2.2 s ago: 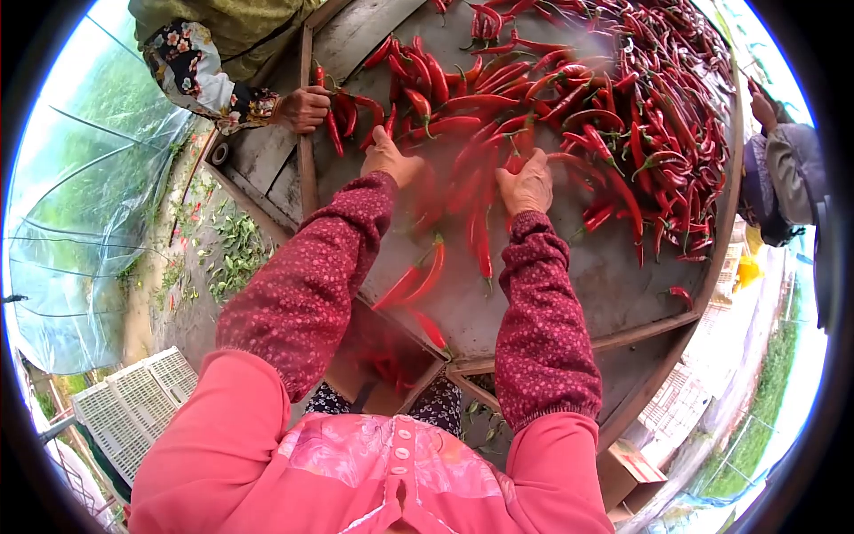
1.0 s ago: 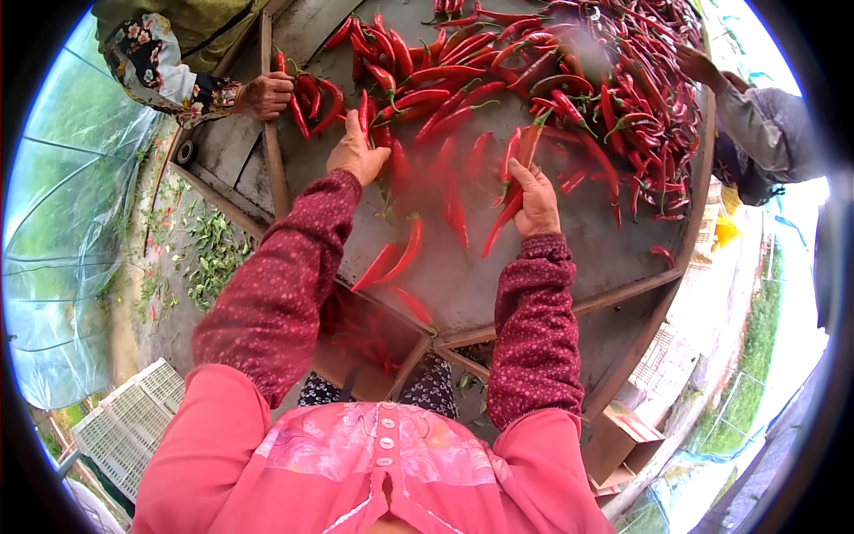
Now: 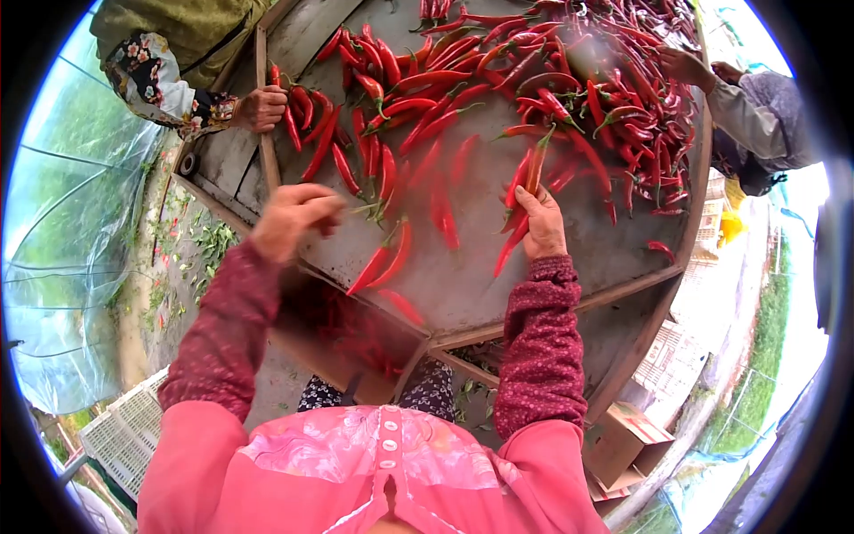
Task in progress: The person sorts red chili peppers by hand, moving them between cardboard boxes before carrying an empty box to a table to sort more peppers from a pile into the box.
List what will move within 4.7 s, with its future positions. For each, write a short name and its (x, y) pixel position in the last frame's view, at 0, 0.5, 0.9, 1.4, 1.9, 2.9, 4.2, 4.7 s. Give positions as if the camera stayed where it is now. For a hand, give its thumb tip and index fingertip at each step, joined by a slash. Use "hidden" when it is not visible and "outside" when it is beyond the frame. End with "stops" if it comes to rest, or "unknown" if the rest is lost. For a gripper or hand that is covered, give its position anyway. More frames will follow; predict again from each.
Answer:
orange chili pepper: (535, 167) (504, 168) (486, 153) (459, 140) (452, 156) (458, 150) hidden (392, 188)
small bunch of red chili peppers: (515, 220) (491, 221) (487, 220) (466, 159) (468, 157) (439, 212) hidden hidden
handful of red chili peppers: hidden hidden hidden (326, 133) (312, 161) (403, 156) hidden hidden
left hand: (333, 201)/(339, 208) (179, 251)/(172, 239) (342, 156)/(326, 144) (363, 127)/(340, 122) (356, 157)/(340, 143) (418, 175)/(418, 158) (302, 277)/(300, 265) (379, 278)/(377, 266)
right hand: (521, 187)/(519, 180) (490, 189)/(487, 185) (473, 175)/(482, 167) (455, 158)/(473, 153) (455, 176)/(475, 166) (428, 177)/(428, 171) (393, 312)/(397, 291) (402, 300)/(408, 286)

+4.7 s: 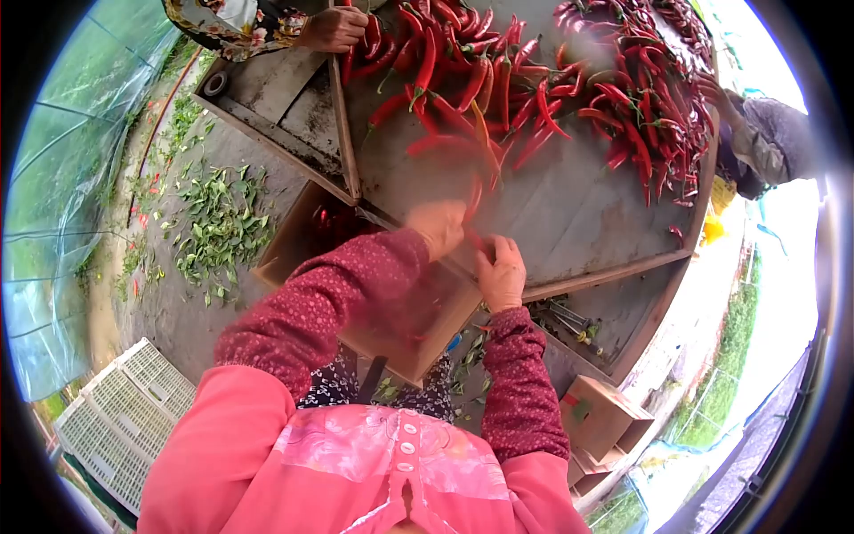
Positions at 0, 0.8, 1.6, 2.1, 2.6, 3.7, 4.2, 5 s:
orange chili pepper: (486, 138) (507, 152) (529, 205) (586, 185) (605, 350) (618, 353) hidden hidden
curved red chili pepper: (474, 200) (433, 202) hidden hidden hidden hidden hidden hidden
short red chili pepper: (478, 243) (510, 182) (509, 251) hidden hidden hidden hidden hidden
left hand: (460, 228)/(454, 216) (410, 214)/(413, 201) (471, 214)/(503, 198) (472, 208)/(508, 205) (482, 221)/(509, 214) (408, 325)/(420, 312) (396, 341)/(405, 334) (291, 239)/(274, 211)
right hand: (482, 253)/(488, 238) (499, 178)/(501, 169) (515, 225)/(519, 212) (567, 194)/(572, 186) (600, 375)/(604, 362) (620, 399)/(627, 393) (611, 358)/(614, 350) (459, 355)/(480, 345)

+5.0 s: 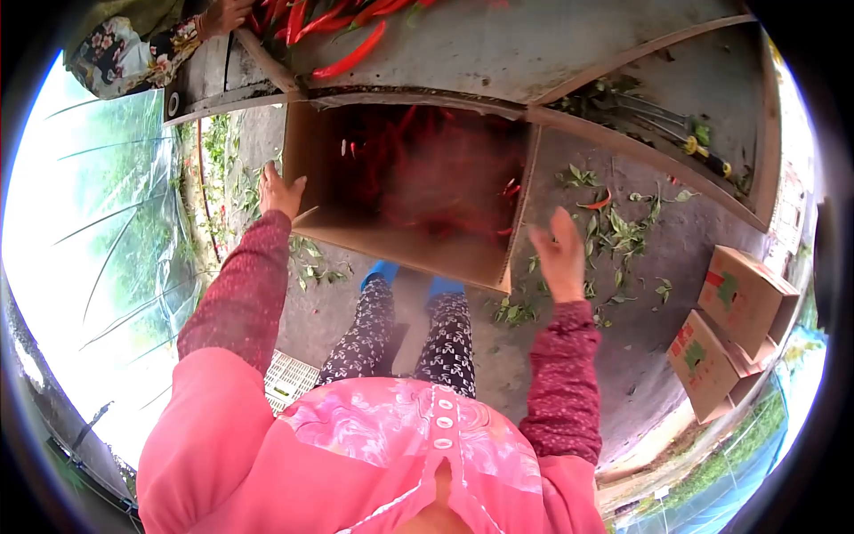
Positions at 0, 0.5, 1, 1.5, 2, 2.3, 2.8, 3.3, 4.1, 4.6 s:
open cardboard box: (411, 190) (411, 202) (406, 219) (408, 193) (402, 217) (401, 217) (402, 199) (413, 207) (423, 214) (426, 216)
left hand: (298, 177)/(268, 160) (305, 211)/(298, 209) (309, 239)/(305, 232) (306, 202)/(299, 203) (300, 234)/(298, 230) (297, 224)/(296, 222) (289, 209)/(286, 212) (301, 211)/(298, 213) (313, 216)/(311, 210) (399, 231)/(405, 216)
right hand: (534, 230)/(561, 208) (522, 261)/(535, 254) (521, 259)/(533, 251) (527, 229)/(537, 225) (517, 261)/(530, 254) (516, 253)/(531, 246) (535, 234)/(540, 226) (532, 248)/(539, 241) (538, 252)/(543, 244) (531, 249)/(539, 242)

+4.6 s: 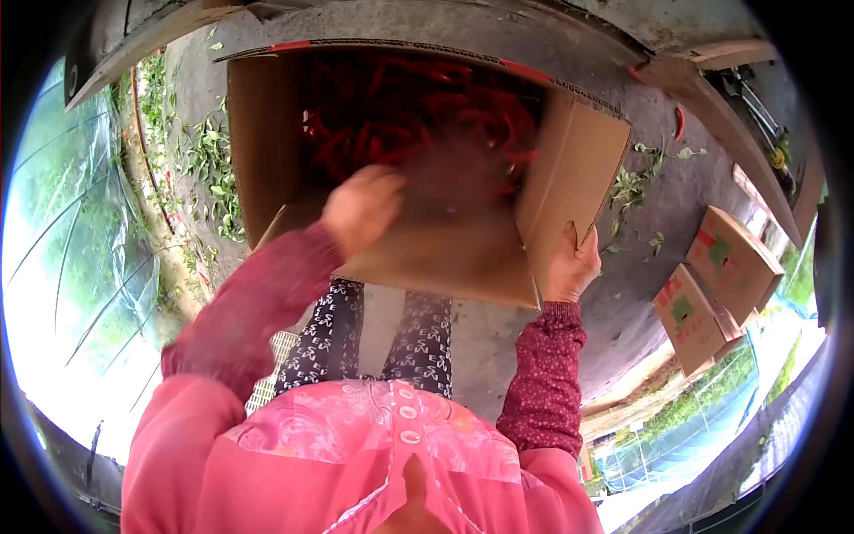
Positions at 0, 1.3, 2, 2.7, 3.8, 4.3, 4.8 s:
open cardboard box: (424, 171) (417, 165) (404, 166) (427, 165) (431, 163) (431, 166) (421, 167)
left hand: (394, 199)/(401, 178) (453, 197)/(455, 180) (360, 176)/(349, 135) (395, 165)/(386, 124) (489, 161)/(506, 139) outside outside

